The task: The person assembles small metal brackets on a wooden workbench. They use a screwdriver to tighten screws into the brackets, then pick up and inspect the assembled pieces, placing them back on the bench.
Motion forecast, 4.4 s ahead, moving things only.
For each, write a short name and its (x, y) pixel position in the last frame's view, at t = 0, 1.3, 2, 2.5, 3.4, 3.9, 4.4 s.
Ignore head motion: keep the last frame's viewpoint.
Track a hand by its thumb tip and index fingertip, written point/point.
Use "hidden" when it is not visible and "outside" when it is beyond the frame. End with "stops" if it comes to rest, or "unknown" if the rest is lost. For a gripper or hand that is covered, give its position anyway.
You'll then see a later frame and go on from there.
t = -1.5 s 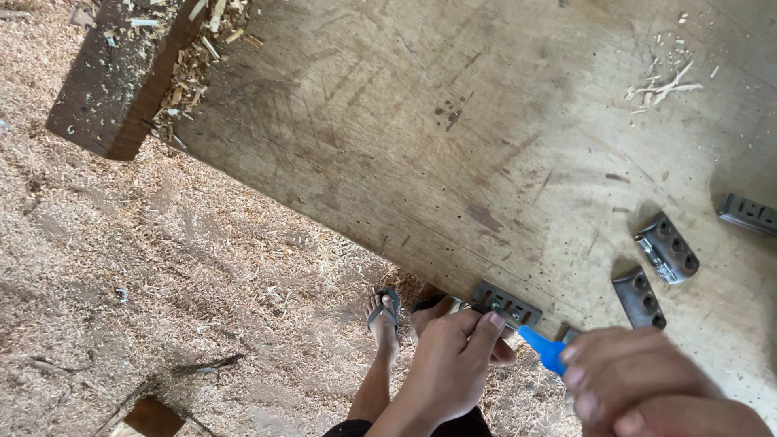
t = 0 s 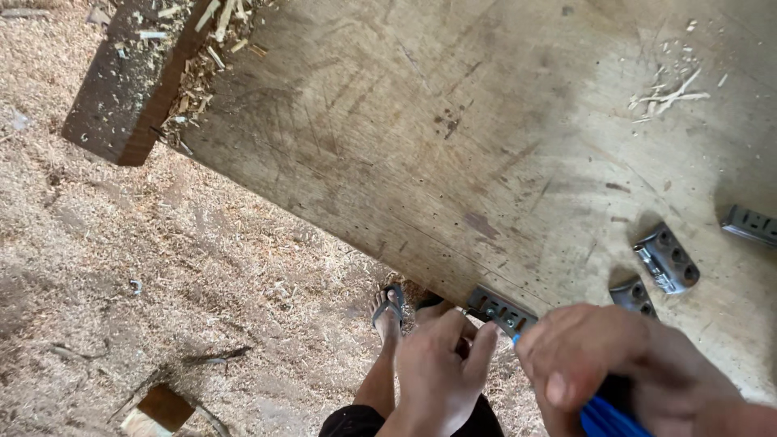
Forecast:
blue screwdriver: (589, 407) (574, 342) (593, 372) (606, 364) (687, 375) (645, 377) (618, 375)
slotted metal planer blade: (501, 312) hidden (513, 295) (508, 298) (492, 296) (495, 298) (499, 292)
thin notched metal strip: (495, 322) hidden hidden hidden (486, 306) (495, 310) (501, 307)
left hand: (494, 327)/(474, 337) (500, 310)/(502, 295) (508, 309)/(499, 301) (497, 309)/(501, 289) (501, 220)/(494, 215) (484, 317)/(495, 301) (488, 312)/(492, 307)
right hand: (765, 380)/(566, 381) (502, 318)/(515, 298) (512, 351)/(564, 304) (537, 346)/(594, 294) (613, 347)/(674, 320) (570, 355)/(620, 332) (542, 363)/(585, 338)

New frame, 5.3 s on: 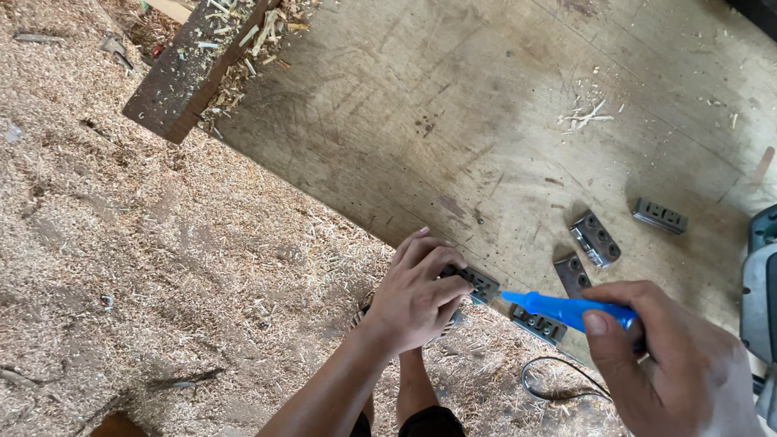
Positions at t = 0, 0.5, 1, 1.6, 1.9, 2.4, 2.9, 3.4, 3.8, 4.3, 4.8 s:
blue screwdriver: (561, 310) (548, 321) (550, 310) (579, 318) (635, 316) (633, 344) (692, 365) (610, 392) (606, 390) (606, 375) (591, 364)
slotted metal planer blade: (474, 282) (473, 281) (474, 281) (481, 283) (496, 278) stops
thin notched metal strip: (477, 295) (477, 294) (478, 295) (476, 295) (494, 255) (509, 251) stops
small screw: hidden hidden hidden hidden (547, 263) (517, 273) (510, 255) (502, 238) (496, 224) stops
left hand: (460, 296)/(463, 292) (458, 298)/(465, 291) (460, 295)/(466, 291) (456, 294)/(461, 287) (476, 253)/(477, 245) (486, 270)/(497, 262) (490, 234)/(492, 232) (474, 230)/(476, 216) (504, 319)/(501, 300) (507, 332)/(504, 318) (499, 324)/(503, 319)
right hand: (589, 315)/(595, 298) (570, 369)/(555, 282) (563, 331)/(561, 282) (606, 336)/(624, 308) (665, 335)/(700, 319) (691, 373)/(721, 356) (755, 401)/(759, 392) (630, 407)/(654, 397) (622, 406)/(645, 398) (581, 390)/(634, 380) (586, 412)/(607, 343)

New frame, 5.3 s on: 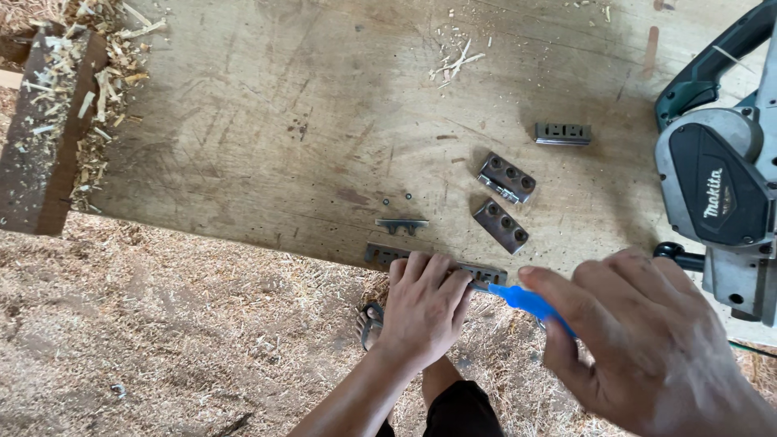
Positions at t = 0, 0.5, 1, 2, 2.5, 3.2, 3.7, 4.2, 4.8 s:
blue screwdriver: (532, 303) (521, 296) (555, 287) (577, 300) (575, 299) (572, 304) (551, 303) (547, 307) (555, 305)
left hand: (470, 292)/(462, 281) (469, 289)/(464, 278) (456, 286)/(451, 279) (464, 300)/(458, 285) (461, 305)/(464, 290) (466, 302)/(465, 287) (455, 302)/(467, 286) (456, 305)/(470, 290) (461, 306)/(469, 292)
right hand: (554, 329)/(532, 268) (525, 354)/(523, 280) (570, 317)/(570, 300) (590, 323)/(603, 300) (591, 321)/(606, 301) (561, 338)/(574, 276) (571, 344)/(544, 276) (579, 341)/(558, 289) (566, 347)/(561, 292)

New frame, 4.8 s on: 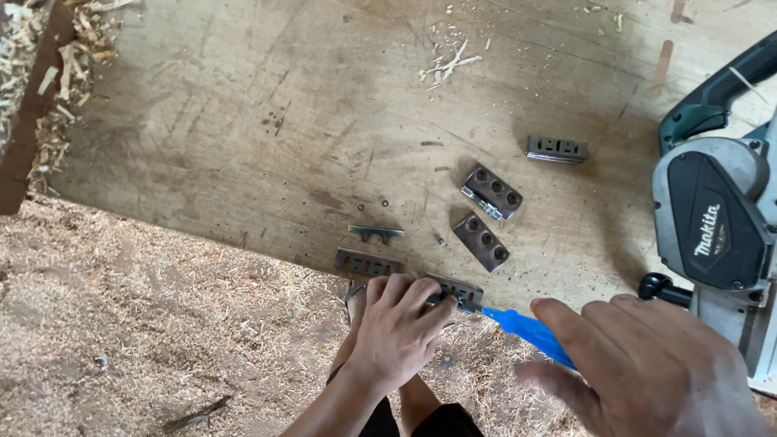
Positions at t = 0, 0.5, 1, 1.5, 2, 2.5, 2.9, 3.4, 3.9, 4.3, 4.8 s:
blue screwdriver: (531, 331) (614, 332) (568, 407) (592, 385) (588, 289) (607, 243) (583, 235) stops
thin notched metal strip: (460, 306) (467, 287) (448, 265) stops
black blade holder with wing nuts: hidden hidden (767, 284) (767, 284) (767, 284) (767, 284) (767, 284) (703, 264) outside (363, 311) (231, 359)
left hand: (441, 315)/(450, 303) (444, 299)/(452, 281) (452, 316)/(466, 320) (446, 269)/(449, 266) (438, 248)/(439, 234) (359, 272)/(364, 255) (378, 270)/(380, 257) (424, 275)/(418, 265) (496, 295)/(479, 267) (368, 283)/(372, 264) (257, 355)/(245, 316)
right hand: (541, 373)/(541, 314) (636, 351)/(657, 337) (603, 421)/(611, 419) (631, 428)/(617, 411) (576, 310)/(575, 306) (551, 259)/(605, 258) (639, 345)/(628, 347) (668, 219)/(678, 241) (728, 248)/(744, 244) (426, 316)/(435, 297) (471, 255)/(483, 243)

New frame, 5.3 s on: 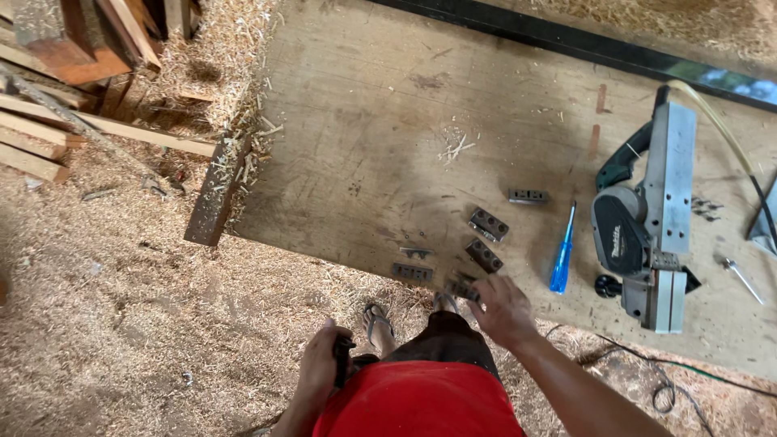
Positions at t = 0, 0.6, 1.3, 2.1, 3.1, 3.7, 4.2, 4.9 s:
slotted metal planer blade: (413, 272) (413, 272) (413, 272) (413, 272) (413, 272) (413, 272) (413, 272) (391, 314)
slotted metal planer blade: (463, 289) (443, 282) hidden hidden (400, 313) (402, 320) (378, 325) (385, 322)
slotted metal plate with bright edge: (528, 197) (528, 197) (528, 197) (515, 199) hidden (401, 304) (413, 264) (397, 270)
black blade holder with wing nuts: (342, 356) (392, 330) (348, 374) (366, 372) (398, 358) (395, 356) (371, 366) (374, 367)
left hand: (334, 324)/(352, 335) (399, 306)/(391, 316) (350, 351)/(345, 355) (359, 356)/(354, 362) (402, 318)/(410, 309) (396, 320)/(403, 311) (371, 327)/(378, 313) (347, 334)/(379, 330)
right hand: (460, 299)/(469, 279) (432, 283)/(438, 276) (467, 222)/(470, 213) (504, 212)/(516, 191) (412, 320)/(409, 312) (412, 313)/(408, 306) (404, 278)/(411, 254) (389, 317)/(380, 314)

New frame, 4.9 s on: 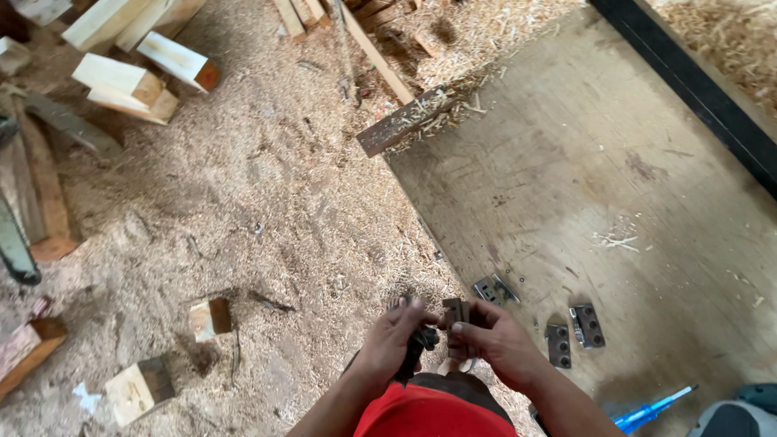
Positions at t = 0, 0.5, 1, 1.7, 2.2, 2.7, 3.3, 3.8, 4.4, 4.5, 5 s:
slotted metal planer blade: (458, 323) (476, 312) (416, 312) (382, 297) (398, 300) (396, 300) (389, 314) (381, 327) (392, 329) (397, 328) (431, 321)
slotted metal planer blade: (449, 323) (456, 324) (397, 327) (372, 316) (389, 321) hidden hidden hidden hidden hidden hidden
black blade holder with wing nuts: (416, 346) (390, 360) (357, 323) (353, 318) (364, 322) (371, 316) (374, 327) (375, 331) (382, 344) (385, 342) (389, 343)
left hand: (415, 304)/(436, 324) (384, 360)/(396, 325) (347, 328)/(354, 300) (344, 329)/(349, 299) (360, 333)/(361, 305) (363, 324)/(368, 295) (357, 319)/(383, 308) (357, 328)/(384, 304) (365, 339)/(392, 318) (365, 338)/(392, 317) (368, 340)/(389, 300)
right hand: (454, 323)/(447, 314) (470, 313)/(464, 302) (408, 314)/(410, 304) (367, 311)/(371, 292) (379, 314)/(384, 295) (382, 312)/(385, 290) (404, 341)/(383, 328) (391, 352)/(372, 338) (414, 381)/(392, 366) (426, 381)/(398, 364) (434, 333)/(433, 322)

